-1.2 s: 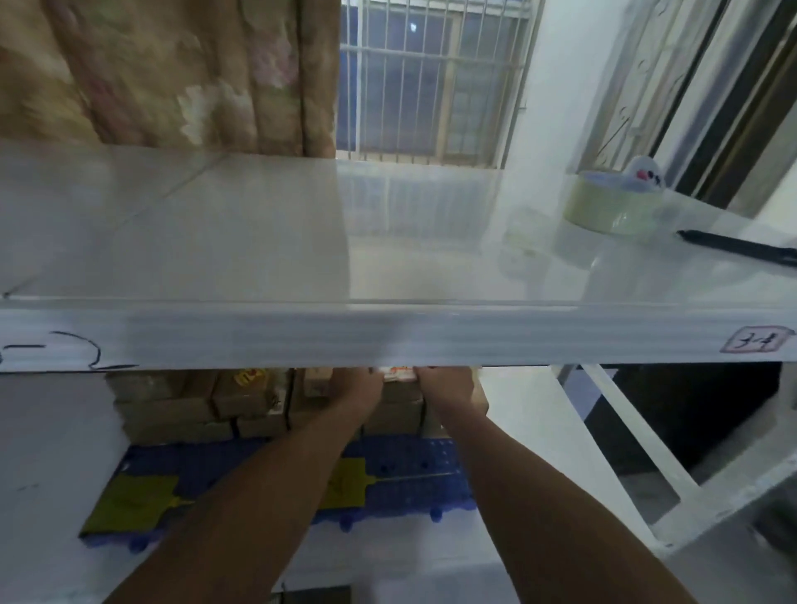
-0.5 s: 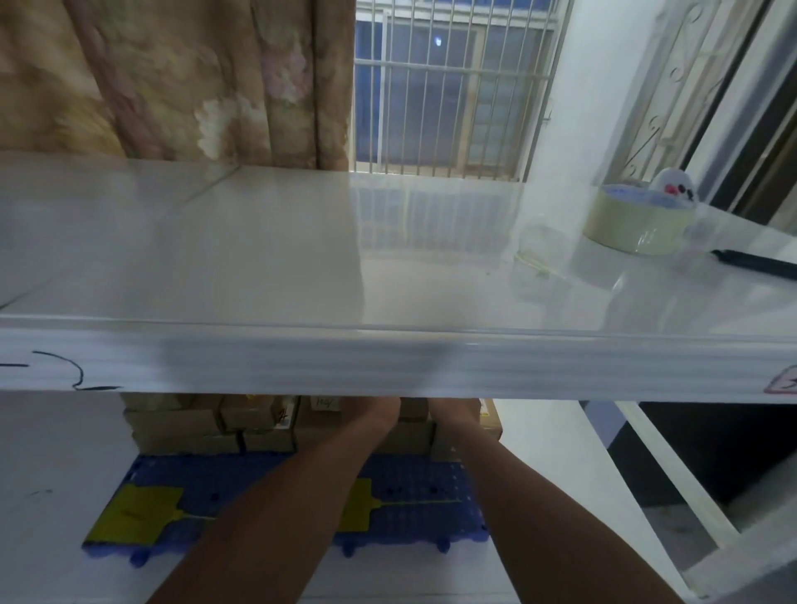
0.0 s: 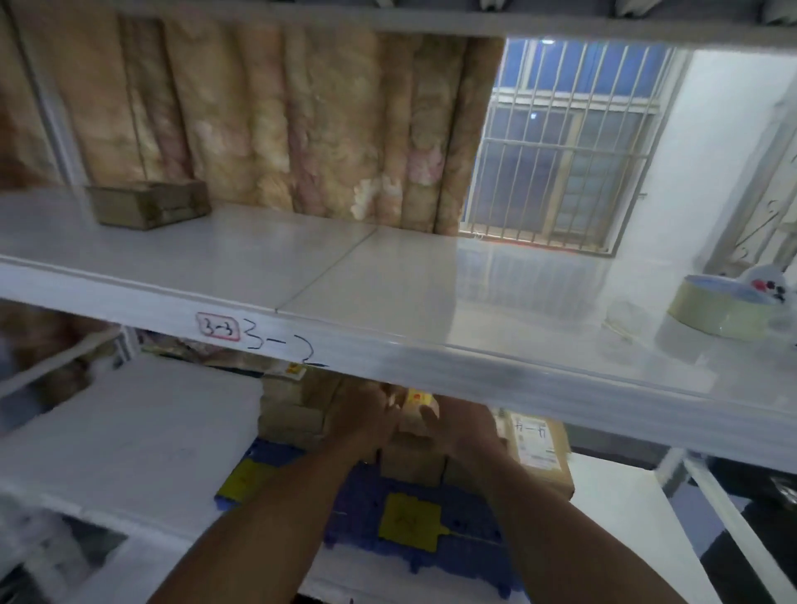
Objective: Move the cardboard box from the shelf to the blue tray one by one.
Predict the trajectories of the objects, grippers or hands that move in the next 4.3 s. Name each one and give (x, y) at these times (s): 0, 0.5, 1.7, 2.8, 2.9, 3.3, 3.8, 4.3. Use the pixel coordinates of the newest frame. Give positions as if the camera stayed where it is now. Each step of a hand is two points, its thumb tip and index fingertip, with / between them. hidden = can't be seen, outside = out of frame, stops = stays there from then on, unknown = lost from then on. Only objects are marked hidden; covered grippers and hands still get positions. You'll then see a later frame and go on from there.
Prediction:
small cardboard box with handwritten white label: (149, 204) (149, 204) (149, 204) (148, 202) (152, 202) (137, 169) (127, 175) (252, 399)
left hand: (392, 405)/(381, 416) outside outside (69, 162)/(111, 197) (79, 174)/(110, 197) (71, 178)/(91, 181) (34, 182)/(62, 183) (82, 407)/(151, 404)
right hand: (425, 406)/(433, 400) outside outside (95, 170)/(146, 202) (104, 176)/(144, 206) (76, 175)/(103, 184) (26, 188)/(63, 196) outside/(109, 571)

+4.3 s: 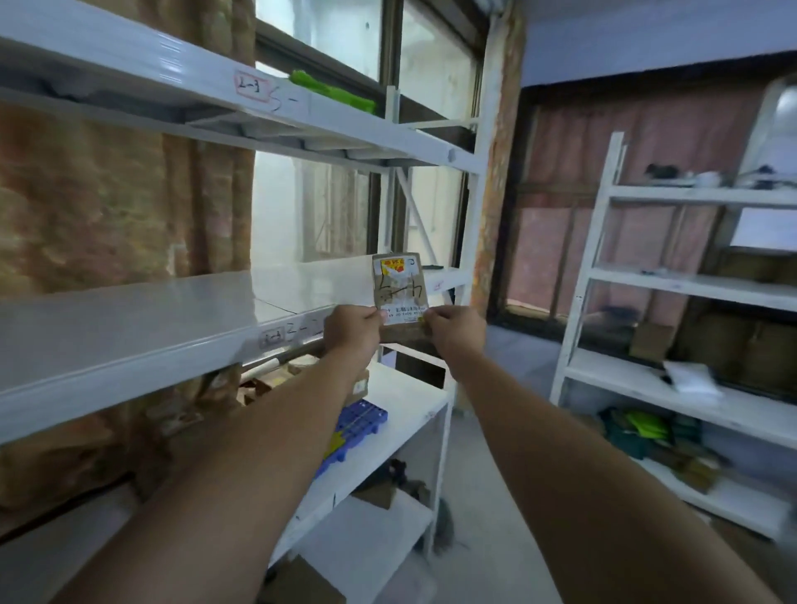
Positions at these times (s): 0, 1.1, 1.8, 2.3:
small cardboard box with handwritten white label: (400, 296) (408, 349) (358, 355) (349, 366)
left hand: (384, 310)/(379, 313) (401, 350)/(398, 358) (356, 349)/(351, 356) (350, 357)/(347, 360)
right hand: (431, 311)/(426, 313) (427, 355)/(424, 355) (377, 345)/(375, 350) (365, 349)/(363, 354)

